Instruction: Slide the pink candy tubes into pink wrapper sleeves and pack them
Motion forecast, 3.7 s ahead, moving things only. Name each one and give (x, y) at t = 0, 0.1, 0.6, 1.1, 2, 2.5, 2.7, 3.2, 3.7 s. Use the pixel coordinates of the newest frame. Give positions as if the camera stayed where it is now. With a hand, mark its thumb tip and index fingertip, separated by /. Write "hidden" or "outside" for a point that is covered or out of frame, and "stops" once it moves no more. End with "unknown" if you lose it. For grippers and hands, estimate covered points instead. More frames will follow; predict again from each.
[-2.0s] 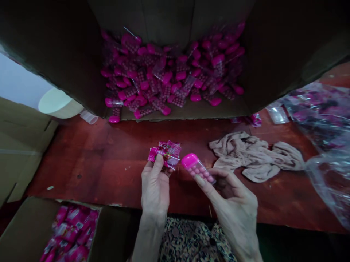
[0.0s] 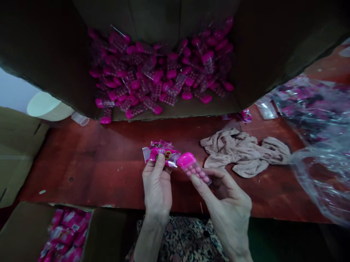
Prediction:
pink printed wrapper sleeve: (165, 156) (165, 156) (166, 156) (166, 156) (168, 153) (171, 151) (172, 149) (176, 152) (174, 155)
left hand: (161, 153)/(162, 152) (163, 153)/(162, 152) (164, 152)/(163, 151) (165, 151)/(166, 150) (166, 151)/(165, 149) (181, 156)/(174, 145) (181, 159)/(175, 145) (186, 163)/(181, 153) (181, 167)/(177, 158)
right hand: (195, 178)/(202, 173) (194, 178)/(200, 173) (196, 176)/(202, 172) (195, 175)/(201, 171) (193, 178)/(198, 173) (195, 178)/(201, 174) (195, 181)/(199, 175) (196, 185)/(201, 181) (193, 182)/(195, 178)

